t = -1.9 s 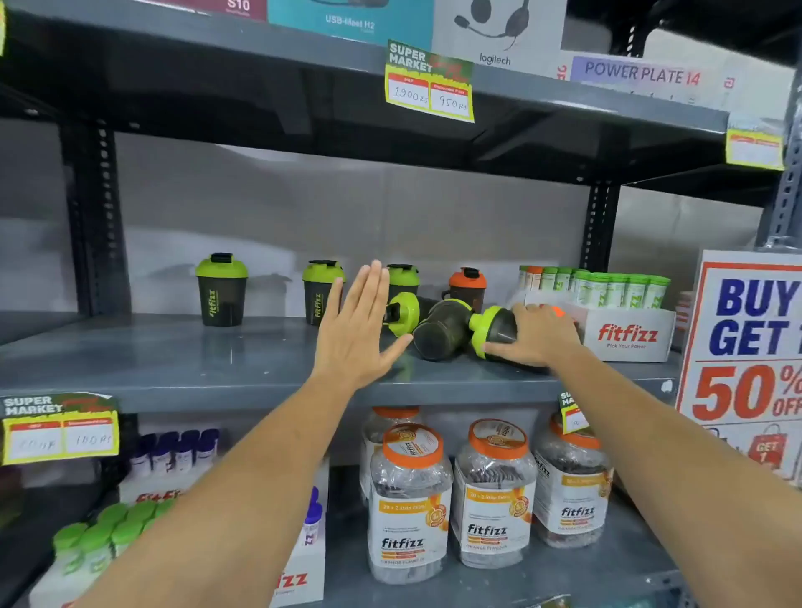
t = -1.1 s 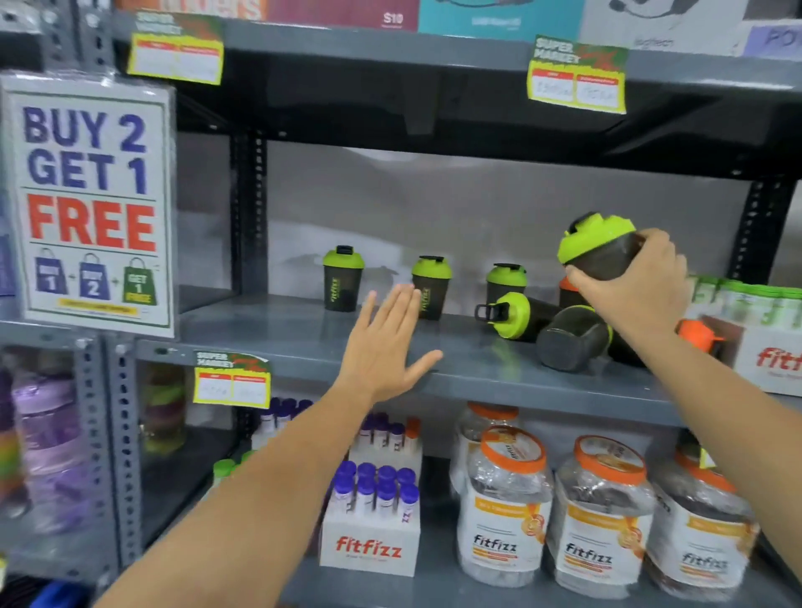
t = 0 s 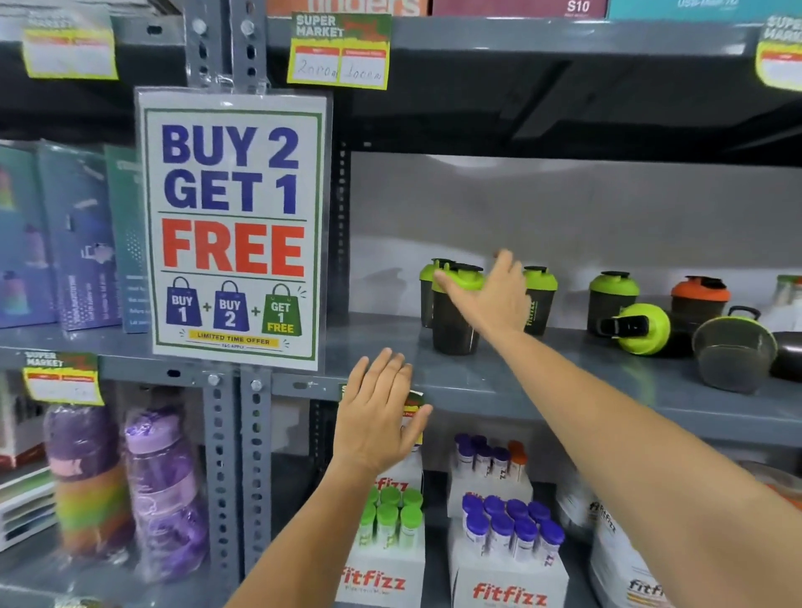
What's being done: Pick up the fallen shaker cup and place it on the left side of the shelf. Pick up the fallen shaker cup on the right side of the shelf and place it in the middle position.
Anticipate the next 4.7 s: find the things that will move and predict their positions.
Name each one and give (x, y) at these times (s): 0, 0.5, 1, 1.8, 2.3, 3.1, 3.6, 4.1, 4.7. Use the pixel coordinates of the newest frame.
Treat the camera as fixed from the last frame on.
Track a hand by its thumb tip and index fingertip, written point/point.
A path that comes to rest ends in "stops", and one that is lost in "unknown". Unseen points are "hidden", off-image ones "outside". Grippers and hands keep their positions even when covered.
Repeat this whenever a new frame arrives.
green-lidded black shaker cup: (733, 351) (733, 351) (733, 351) (733, 351) (754, 358) (602, 290) (582, 321) (578, 321) (573, 322)
left hand: (423, 398)/(400, 368) (421, 397)/(398, 367) (423, 396)/(399, 365) (423, 396)/(396, 369) (581, 400)/(542, 353) (567, 403)/(535, 371) stops
right hand: (436, 270)/(494, 261) (433, 274)/(464, 265) (437, 288)/(453, 264) (471, 285)/(500, 254) (711, 320)/(764, 340) (576, 308)/(614, 292) (573, 284)/(619, 274) (561, 282)/(576, 270) (563, 292)/(579, 280)

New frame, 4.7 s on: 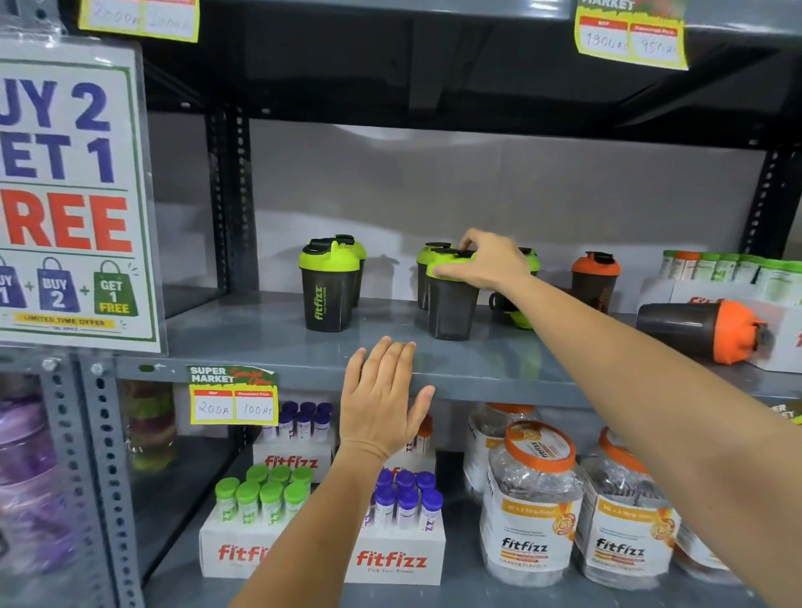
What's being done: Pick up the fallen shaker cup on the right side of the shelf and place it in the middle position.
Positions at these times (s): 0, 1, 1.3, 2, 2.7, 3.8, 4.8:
green-lidded shaker cup with raised loop: (515, 311) (515, 311) (515, 311) (559, 309) (557, 296) (547, 297) (550, 295)
left hand: (425, 378)/(400, 346) (430, 376)/(410, 349) (553, 385)/(527, 344) (549, 384)/(528, 344) (548, 383)/(527, 346) (548, 384)/(523, 351) (563, 383)/(530, 349)
right hand: (435, 267)/(459, 255) (502, 242)/(515, 230) (564, 282)/(576, 263) (557, 335)/(562, 292) (541, 256)/(581, 241) (535, 268)/(544, 253) (625, 280)/(651, 255)

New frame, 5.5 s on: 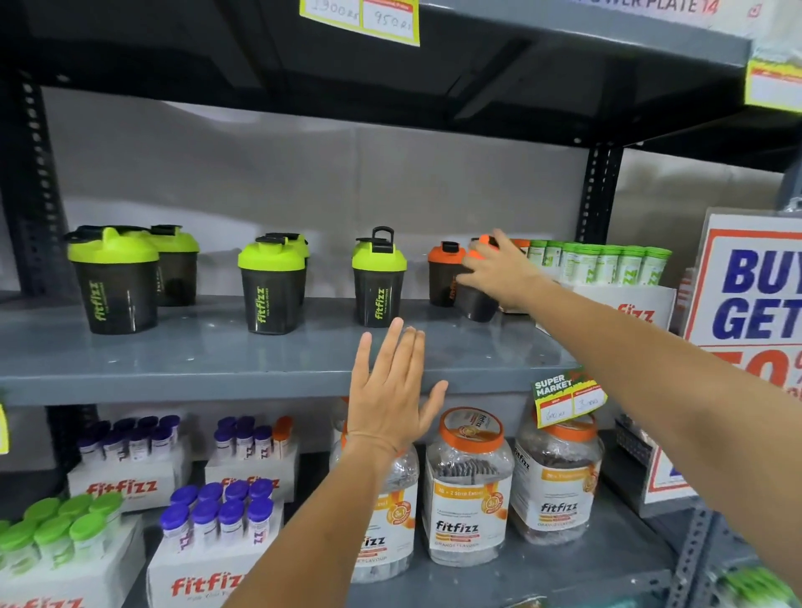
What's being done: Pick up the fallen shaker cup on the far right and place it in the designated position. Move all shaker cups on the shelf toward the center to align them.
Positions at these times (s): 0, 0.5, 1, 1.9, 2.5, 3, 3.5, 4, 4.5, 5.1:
orange-lidded black shaker cup: (479, 286) (470, 288) (469, 287) (465, 285) stops
left hand: (436, 375)/(409, 332) (436, 374)/(410, 332) (437, 372)/(411, 332) (437, 370)/(411, 332) (438, 373)/(413, 335) (426, 328)/(420, 323) (445, 312)/(450, 313) (415, 319)/(421, 327) (368, 304)/(354, 293) (355, 316)/(342, 325)
right hand: (498, 293)/(464, 278) (493, 279)/(430, 280) (459, 261)/(481, 231) (447, 269)/(469, 247) (455, 273)/(489, 242) (504, 292)/(491, 304) (493, 291)/(477, 306) (497, 290)/(483, 311) (415, 279)/(401, 293) (406, 285)/(393, 304)

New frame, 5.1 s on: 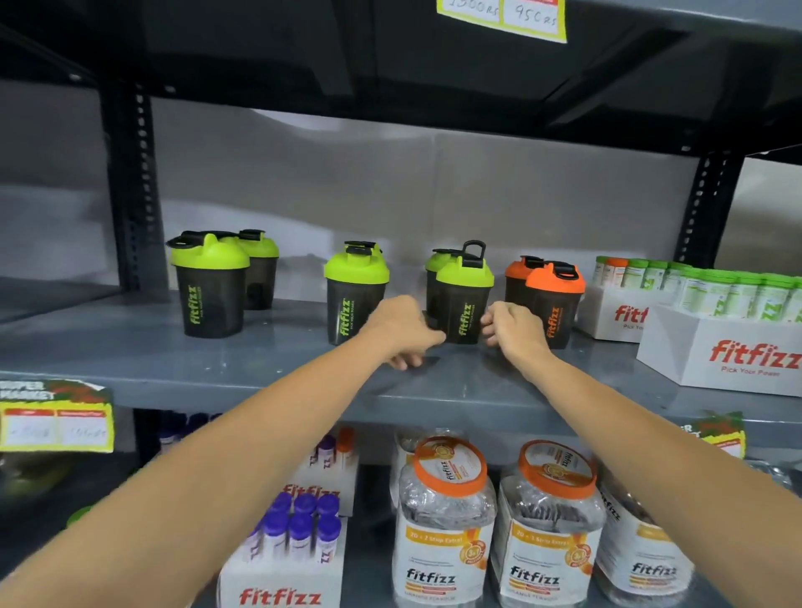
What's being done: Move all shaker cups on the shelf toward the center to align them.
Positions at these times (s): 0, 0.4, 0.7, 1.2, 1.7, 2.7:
green-lidded black shaker cup: (211, 287) (211, 287) (211, 287) (211, 287) (209, 285) (226, 279)
left hand: (439, 335)/(424, 344) (346, 336)/(311, 324) (352, 330)/(330, 313) (321, 327)/(296, 337) (211, 327)/(177, 326) (235, 321)/(193, 314)
right hand: (494, 305)/(479, 324) (390, 279)/(386, 317) (385, 280)/(374, 311) (360, 272)/(362, 310) (239, 289)/(242, 302) (260, 289)/(264, 302)

